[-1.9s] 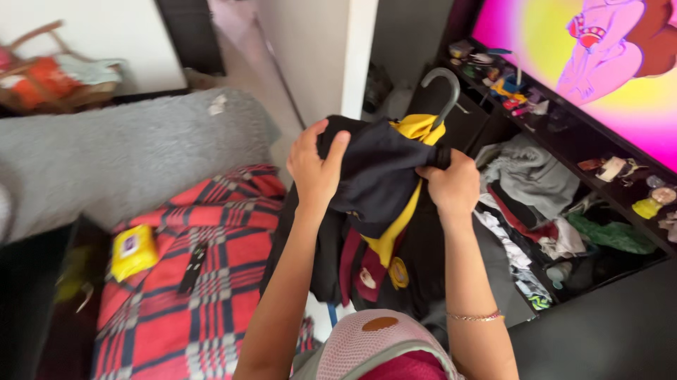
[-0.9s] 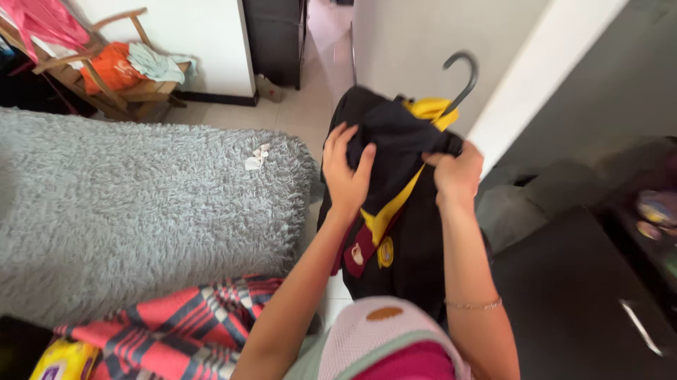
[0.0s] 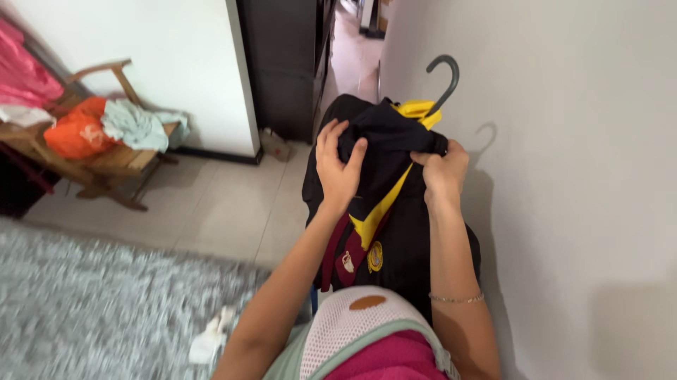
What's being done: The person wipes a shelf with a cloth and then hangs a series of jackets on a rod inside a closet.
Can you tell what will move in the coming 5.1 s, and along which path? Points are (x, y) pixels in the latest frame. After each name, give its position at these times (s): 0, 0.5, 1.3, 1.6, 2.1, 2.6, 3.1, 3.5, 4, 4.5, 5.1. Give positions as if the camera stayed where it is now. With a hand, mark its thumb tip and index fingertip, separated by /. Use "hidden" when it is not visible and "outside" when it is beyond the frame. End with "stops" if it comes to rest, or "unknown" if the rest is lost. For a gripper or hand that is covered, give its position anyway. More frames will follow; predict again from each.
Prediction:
black uniform jacket with yellow scarf on hanger: (387, 211) (381, 105) (381, 15) outside outside outside outside outside outside outside outside
left hand: (363, 141)/(346, 124) (366, 46)/(354, 34) outside outside outside outside outside outside outside outside outside
right hand: (414, 155)/(426, 144) (400, 61)/(409, 53) outside outside outside outside outside outside outside outside outside

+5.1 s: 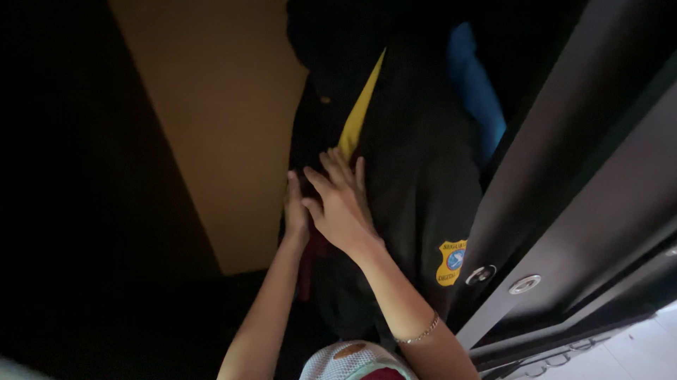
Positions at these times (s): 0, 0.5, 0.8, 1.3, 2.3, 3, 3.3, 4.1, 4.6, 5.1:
left hand: (291, 173)/(302, 171) (325, 184)/(335, 175) (218, 208)/(226, 197) outside outside outside outside outside outside outside
right hand: (307, 200)/(308, 167) (356, 202)/(360, 185) (243, 212)/(241, 202) outside outside outside outside outside outside outside

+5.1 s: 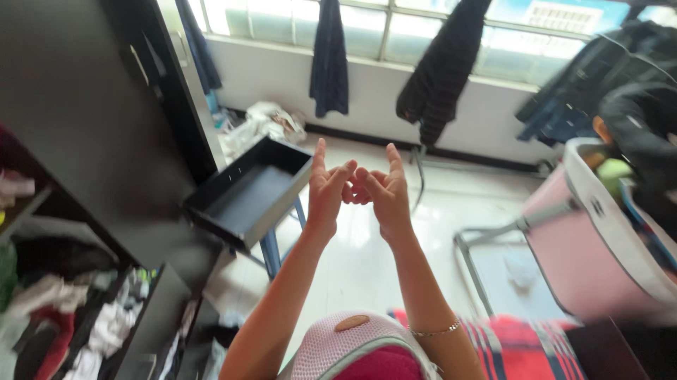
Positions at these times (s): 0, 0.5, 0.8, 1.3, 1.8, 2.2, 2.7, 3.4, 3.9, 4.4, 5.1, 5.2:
black leather jacket with fur collar on hanger: (598, 79) (598, 79) (598, 79) (598, 79) (598, 79) (598, 79) (598, 79) (612, 84) (627, 74) (628, 71) (577, 72) (571, 77)
left hand: (351, 162)/(319, 141) (350, 72)/(330, 70) (387, 35)/(374, 39) (475, 37)/(471, 41) (550, 18)/(549, 17) (589, 27)/(589, 30) (628, 16)/(626, 24) (645, 32)/(645, 38) (660, 27)/(672, 23) (647, 26)/(668, 21) (604, 19)/(633, 13) (595, 21)/(625, 17)
right hand: (360, 168)/(390, 145) (364, 77)/(386, 70) (407, 32)/(437, 30) (492, 30)/(524, 37) (569, 9)/(600, 15) (600, 26)/(619, 33) (640, 24)/(643, 27) (656, 39)/(645, 42) outside (672, 22)/(674, 20) (607, 16)/(634, 9) (597, 19)/(625, 13)

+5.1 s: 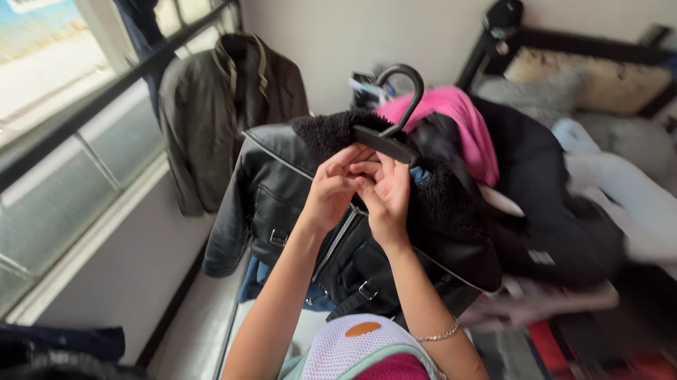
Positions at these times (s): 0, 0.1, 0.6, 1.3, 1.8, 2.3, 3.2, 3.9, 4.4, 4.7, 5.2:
black leather jacket with fur collar on hanger: (349, 237) (371, 261) outside outside outside hidden outside outside outside outside outside
left hand: (353, 184)/(371, 141) (376, 213)/(396, 168) (495, 341)/(548, 304) outside unknown
right hand: (356, 178)/(379, 141) (374, 208)/(402, 168) (504, 335)/(571, 300) outside unknown

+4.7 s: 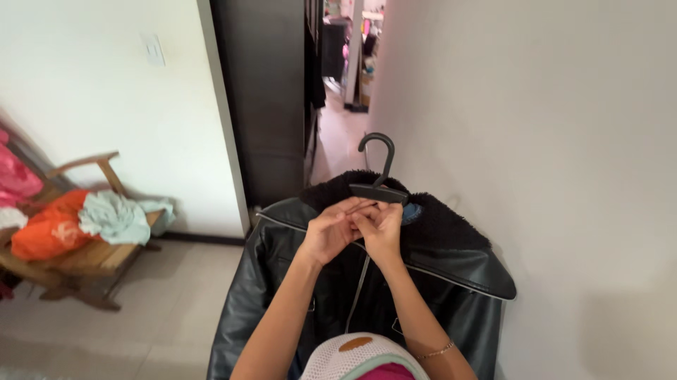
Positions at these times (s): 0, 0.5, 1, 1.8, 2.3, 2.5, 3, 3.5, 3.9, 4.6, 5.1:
black leather jacket with fur collar on hanger: (362, 274) (342, 157) (349, 109) (353, 64) (324, 48) (312, 38) (297, 29) (281, 19) (275, 17) (299, 7) (299, 7)
left hand: (340, 210)/(372, 196) (324, 130)/(342, 133) (349, 85)/(361, 83) (350, 56)/(346, 47) (329, 36)/(317, 28) (314, 29)/(302, 22) (288, 33)/(269, 23) (287, 14)/outside (275, 10)/outside (285, 37)/(274, 35) (309, 24)/(304, 21)
right hand: (354, 211)/(368, 195) (334, 140)/(339, 127) (358, 96)/(365, 89) (357, 61)/(360, 53) (334, 48)/(332, 43) (318, 44)/(315, 39) (279, 17)/(276, 14) outside outside (301, 21)/(301, 12) (316, 24)/(314, 18)

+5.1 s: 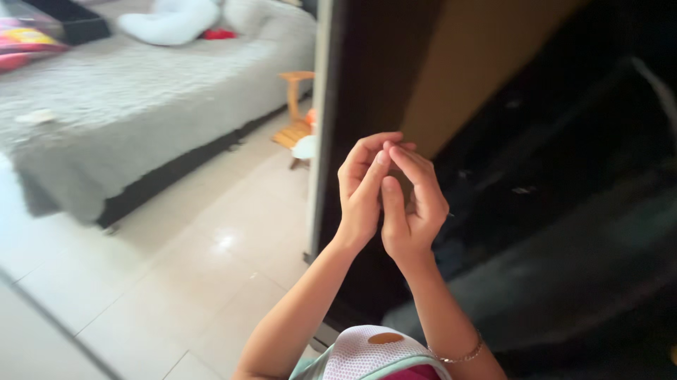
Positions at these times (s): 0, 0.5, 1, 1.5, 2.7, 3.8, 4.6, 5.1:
left hand: (385, 152)/(398, 137) (153, 112)/(162, 95) outside/(9, 86) outside outside outside outside outside
right hand: (386, 175)/(386, 152) (163, 140)/(153, 108) (14, 116)/(4, 89) outside outside outside outside outside

